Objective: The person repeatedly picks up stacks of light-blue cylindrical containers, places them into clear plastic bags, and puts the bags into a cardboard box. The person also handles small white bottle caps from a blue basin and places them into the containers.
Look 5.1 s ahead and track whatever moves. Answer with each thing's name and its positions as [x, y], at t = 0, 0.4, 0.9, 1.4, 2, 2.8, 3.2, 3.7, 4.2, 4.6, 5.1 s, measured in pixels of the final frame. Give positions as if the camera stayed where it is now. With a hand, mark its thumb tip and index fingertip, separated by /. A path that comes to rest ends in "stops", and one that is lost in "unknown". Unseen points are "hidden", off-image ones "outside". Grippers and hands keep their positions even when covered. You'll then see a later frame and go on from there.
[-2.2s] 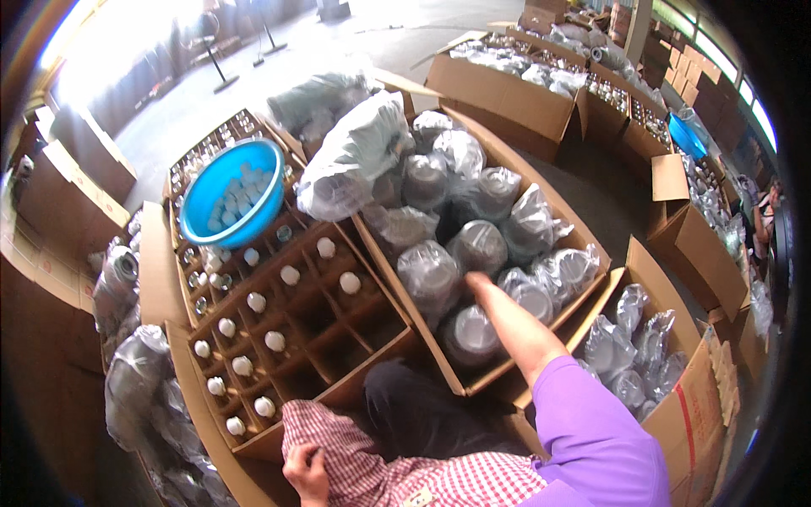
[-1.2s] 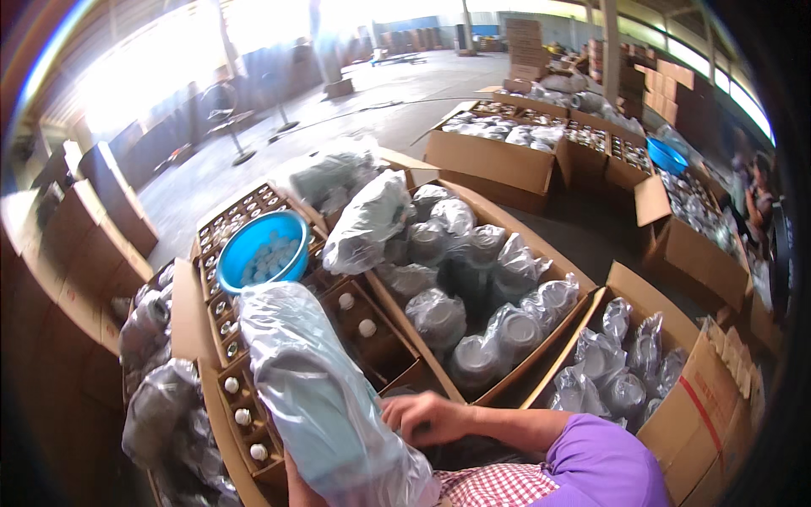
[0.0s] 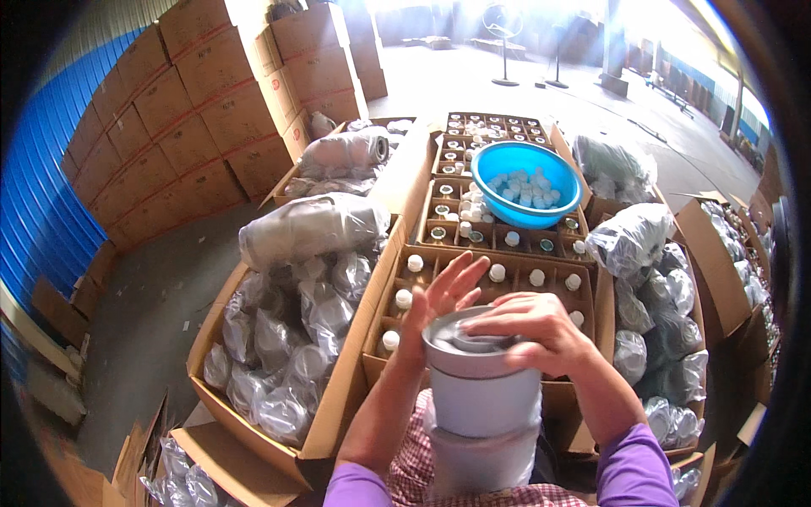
light-blue thermos shell: [484, 406] [465, 395] [505, 359] [525, 362] [525, 362] [525, 362] [525, 362] [543, 381] [550, 379] stops
gray screw-on thermos base: [479, 340] [458, 335] [475, 302] [510, 285] [476, 275] [393, 300] [471, 237] [542, 305] [550, 312] [552, 310] [568, 303]
silver glass thermos liner: [575, 321] [575, 321] [575, 321] [570, 317] [588, 289] [547, 287] [539, 340] hidden hidden hidden hidden
clear plastic bag: [484, 463] [470, 460] [473, 442] [496, 445] [496, 445] [496, 445] [496, 445] [511, 448] [528, 435] [543, 423] [539, 420]
left hand: [410, 290]/[470, 254] [367, 306]/[428, 247] [489, 326]/[459, 258] [507, 322]/[513, 265] [479, 294]/[499, 294] [449, 267]/[480, 241] [421, 238]/[441, 219] [540, 366]/[539, 285] [558, 355]/[553, 311] [563, 328]/[550, 309] [568, 323]/[561, 313]
right hand: [500, 368]/[474, 330] [546, 362]/[473, 284] [502, 240]/[451, 253] [556, 310]/[559, 305] [589, 274]/[582, 241] [584, 298]/[545, 236] [540, 361]/[528, 328] [576, 244]/[548, 272] [563, 278]/[552, 297] [590, 251]/[558, 254] [584, 249]/[545, 265]

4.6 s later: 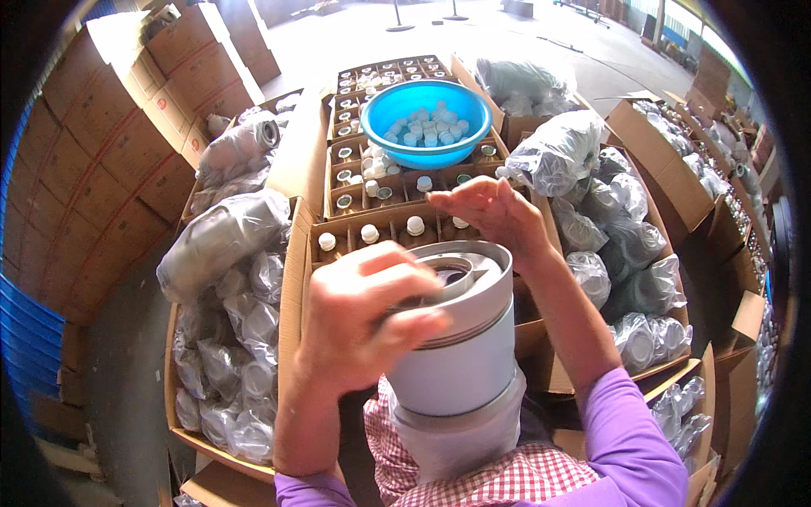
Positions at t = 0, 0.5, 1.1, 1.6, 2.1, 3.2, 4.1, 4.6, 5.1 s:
light-blue thermos shell: [454, 378] [459, 373] [437, 370] [443, 368] [454, 382] [430, 382] [478, 488] [543, 449] [431, 394]
gray screw-on thermos base: [450, 281] [471, 265] [427, 281] [444, 281] [467, 269] [433, 295] [469, 400] [369, 347] [333, 325]
clear plastic bag: [459, 437] [456, 430] [443, 427] [445, 426] [451, 425] [429, 441] [487, 489] [551, 439] [432, 395]
left hand: [455, 316]/[439, 287] [474, 294]/[462, 282] [409, 307]/[411, 290] [445, 303]/[433, 288] [492, 285]/[467, 277] [437, 315]/[414, 308] [405, 439]/[392, 428] [521, 364]/[522, 358] [300, 306]/[309, 293]
right hand: [491, 188]/[449, 203] [480, 188]/[433, 223] [483, 213]/[447, 253] [490, 199]/[457, 234] [479, 196]/[454, 227] [464, 229]/[465, 258] [476, 390]/[450, 373] [516, 321]/[511, 300] [523, 380]/[507, 371]

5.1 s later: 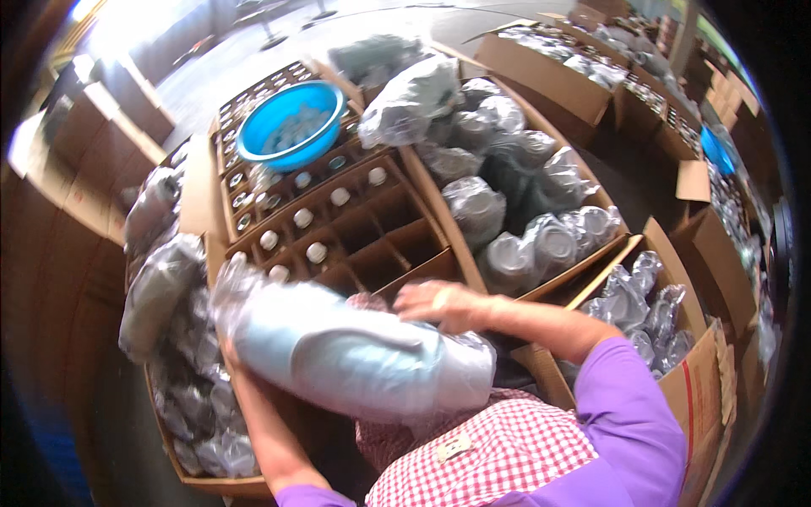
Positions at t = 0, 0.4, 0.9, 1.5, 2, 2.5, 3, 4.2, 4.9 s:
light-blue thermos shell: [355, 355] [386, 326] [569, 172] [570, 187] [509, 154] [326, 224] [318, 233] [293, 229] [211, 378]
gray screw-on thermos base: [253, 323] [295, 342] [478, 165] hidden hidden [304, 302] [292, 292] [264, 288] [214, 448]
clear plastic bag: [355, 355] [386, 326] [563, 171] [570, 187] [501, 157] [324, 231] [314, 239] [289, 240] [211, 382]
beige thermos shell: [242, 454] [242, 454] [242, 454] [242, 454] [242, 454] [242, 454] [242, 454] [283, 447] outside
clear plastic bag: [242, 454] [242, 454] [242, 454] [242, 454] [242, 454] [242, 454] [242, 454] [280, 448] outside
left hand: [233, 322]/[238, 309] [284, 329]/[281, 304] [301, 298]/[310, 306] [309, 317]/[314, 320] [264, 413]/[266, 416] [277, 442]/[279, 443] [256, 472]/[256, 471] [265, 425]/[265, 425] outside
right hand: [433, 315]/[410, 310] [427, 313]/[415, 300] [608, 198]/[611, 193] [593, 220]/[604, 215] [525, 177]/[536, 164] [402, 167]/[413, 153] [388, 190]/[397, 178] [370, 185]/[379, 176] [230, 340]/[235, 336]

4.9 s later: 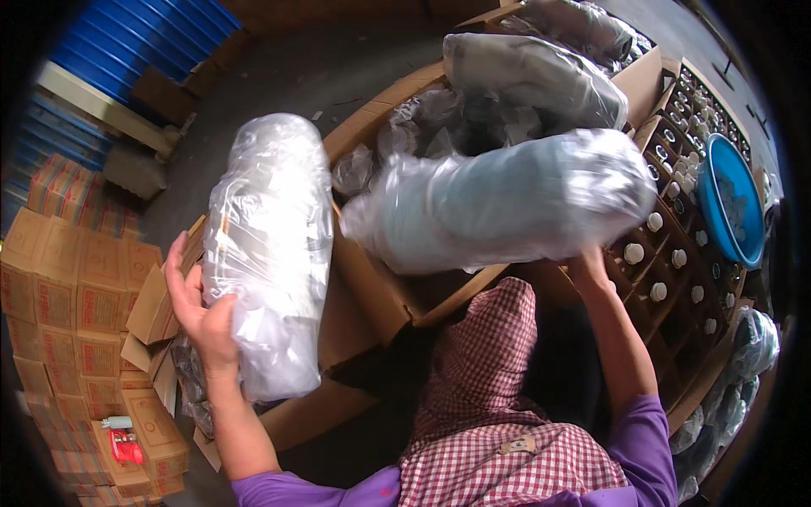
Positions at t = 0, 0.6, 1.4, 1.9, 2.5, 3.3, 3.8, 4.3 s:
light-blue thermos shell: [507, 205] [426, 263] [428, 273] stops
clear plastic bag: [501, 205] [424, 260] [428, 273] stops
beige thermos shell: [272, 247] [279, 299] [580, 375] [625, 389] [630, 371] [628, 386] [629, 370] [629, 370]
gray screw-on thermos base: [276, 139] [278, 155] [606, 257] [646, 279] [655, 298] [665, 308] [673, 207] [722, 176]
clear plastic bag: [272, 260] [277, 314] [565, 434] [581, 424] [606, 430] [574, 435] [555, 422] [555, 422]
left hand: [227, 291]/[185, 232] [234, 382]/[174, 323] [546, 338]/[551, 288] [543, 363]/[531, 364] [538, 182]/[621, 134] [563, 248]/[619, 140] [684, 238]/[663, 173] [755, 192]/[728, 150]
right hand: [565, 221]/[559, 216] [472, 257]/[473, 249] [610, 383]/[600, 349] [681, 308]/[667, 307] [738, 314]/[694, 219] [742, 386]/[713, 230] [762, 286]/[767, 241] [721, 219]/[740, 161]

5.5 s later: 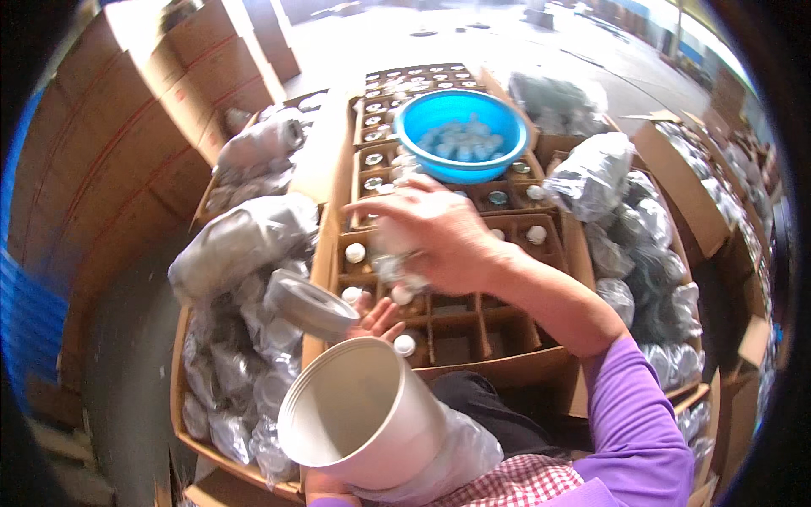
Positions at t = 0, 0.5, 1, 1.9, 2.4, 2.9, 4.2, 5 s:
beige thermos shell: [374, 431] [374, 431] [374, 431] [374, 431] [374, 431] [423, 431] [444, 407] [449, 388]
gray screw-on thermos base: [310, 304] [205, 354] hidden hidden [285, 339] [382, 347] hidden [410, 331]
silver glass thermos liner: [399, 260] [322, 286] [344, 390] [342, 387] [392, 391] hidden hidden hidden
clear plastic bag: [450, 463] [450, 463] [450, 463] [450, 463] [450, 463] [448, 470] [467, 425] [474, 426]
left hand: [348, 309]/[365, 296] [277, 290]/[291, 262] unknown
right hand: [410, 262]/[367, 213] [371, 197]/[342, 120] [378, 391]/[323, 355] [354, 412]/[342, 370] [373, 321]/[372, 313] [391, 288]/[387, 318] [327, 368]/[347, 339] [402, 245]/[397, 283]

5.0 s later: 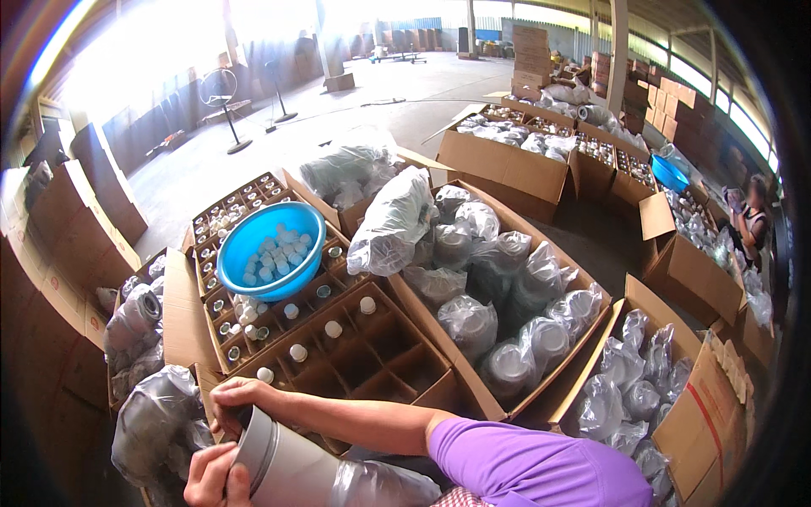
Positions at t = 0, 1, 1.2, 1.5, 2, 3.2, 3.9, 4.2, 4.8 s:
beige thermos shell: [304, 475] [303, 485] [311, 473] [302, 475] [307, 471] [306, 493] outside outside [387, 461]
gray screw-on thermos base: [251, 450] [241, 476] [258, 440] [244, 455] [250, 443] [236, 467] [264, 504] [325, 497] [335, 405]
clear plastic bag: [384, 487] [380, 487] [385, 486] [380, 486] [383, 485] [362, 502] outside outside [431, 495]
left hand: [245, 474]/[237, 457] [225, 493]/[225, 479] [256, 451]/[242, 447] [230, 483]/[227, 471] [244, 471]/[233, 449] [226, 496]/[219, 466] [272, 457]/[302, 443] [301, 452]/[332, 448] outside
right hand: [210, 398]/[226, 422] [210, 430]/[229, 447] [219, 389]/[226, 421] [213, 403]/[226, 431] [220, 395]/[230, 425] [226, 444]/[233, 442] [281, 502]/[257, 502] [310, 502]/[299, 476] [312, 399]/[315, 391]

